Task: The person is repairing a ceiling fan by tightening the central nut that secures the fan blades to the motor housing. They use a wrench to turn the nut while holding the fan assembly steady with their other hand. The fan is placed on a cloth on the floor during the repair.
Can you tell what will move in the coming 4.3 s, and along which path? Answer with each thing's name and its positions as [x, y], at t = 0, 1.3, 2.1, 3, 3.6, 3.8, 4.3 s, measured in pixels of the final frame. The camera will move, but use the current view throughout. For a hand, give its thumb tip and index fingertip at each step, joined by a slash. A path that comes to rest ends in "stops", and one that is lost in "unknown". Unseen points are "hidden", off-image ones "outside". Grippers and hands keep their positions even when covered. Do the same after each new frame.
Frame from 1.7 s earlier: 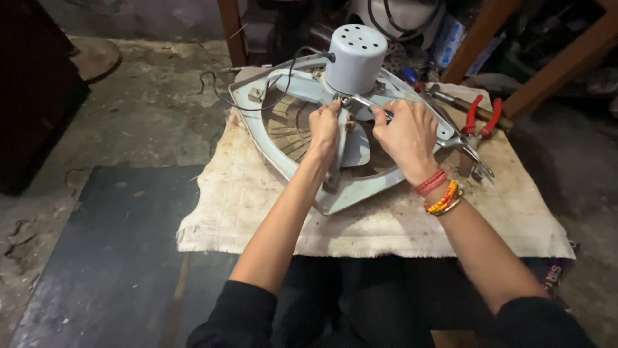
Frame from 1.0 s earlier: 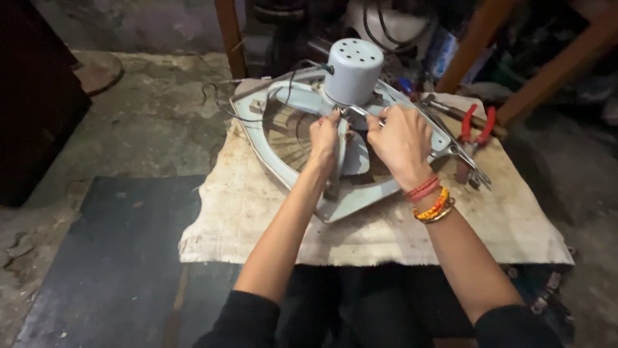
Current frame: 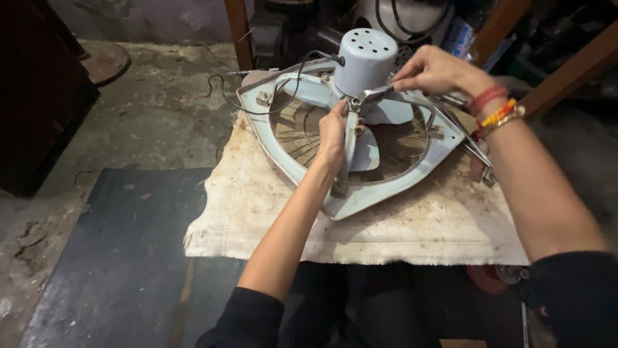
long silver ring wrench: [411, 88] [413, 92] [414, 103] [422, 84] [417, 83] stops
right hand: [395, 92]/[391, 85] [388, 90]/[388, 95] [393, 102]/[396, 102] [399, 92]/[407, 84] [386, 94]/[389, 90] [388, 93]/[394, 93] [394, 94]/[394, 89]

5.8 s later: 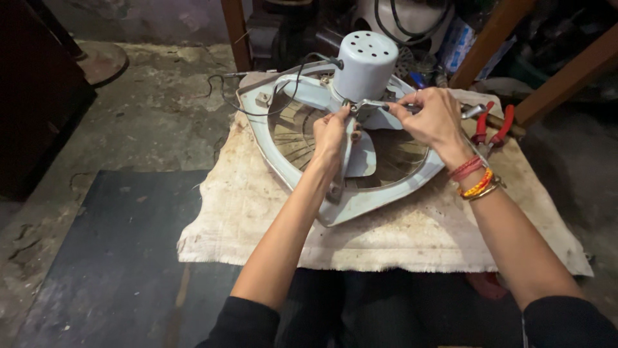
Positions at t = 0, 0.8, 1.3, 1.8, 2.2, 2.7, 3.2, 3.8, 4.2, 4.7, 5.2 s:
long silver ring wrench: [419, 109] [435, 87] [506, 156] [496, 174] stops
left hand: [347, 105]/[351, 117] [346, 105]/[356, 117] [342, 107]/[356, 118] [312, 93]/[305, 93] [300, 101]/[301, 55] [296, 102]/[286, 73] [290, 90]/[286, 89] [344, 144]/[327, 150] [336, 145]/[323, 141] [329, 130]/[335, 121] [329, 103]/[336, 109]
right hand: [392, 106]/[398, 104] [406, 80]/[410, 80] [492, 149]/[500, 136] [450, 153]/[459, 134] [429, 137]/[461, 111] [413, 145]/[448, 122] [434, 114]/[432, 98] [372, 58]/[376, 46] [396, 71]/[394, 61] [440, 96]/[427, 118] [450, 120]/[449, 110]

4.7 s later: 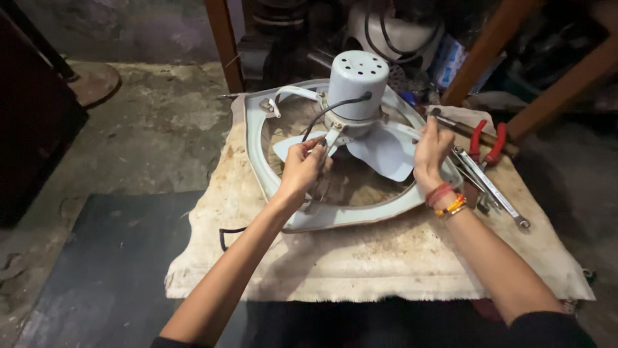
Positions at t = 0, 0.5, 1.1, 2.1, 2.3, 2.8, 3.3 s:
long silver ring wrench: [492, 189] [492, 189] [495, 156] [414, 115] [414, 124] [429, 121] [416, 114]
left hand: [324, 145]/[330, 136] [323, 118]/[331, 124] [336, 131]/[349, 135] [344, 136]/[352, 131] [344, 135]/[352, 130] [346, 133]/[354, 130] [342, 133]/[349, 131]
right hand: [433, 110]/[421, 131] [445, 133]/[443, 123] [484, 149]/[493, 136] [377, 108]/[371, 110] [375, 112]/[375, 119] [380, 110]/[376, 100] [378, 111]/[374, 108]

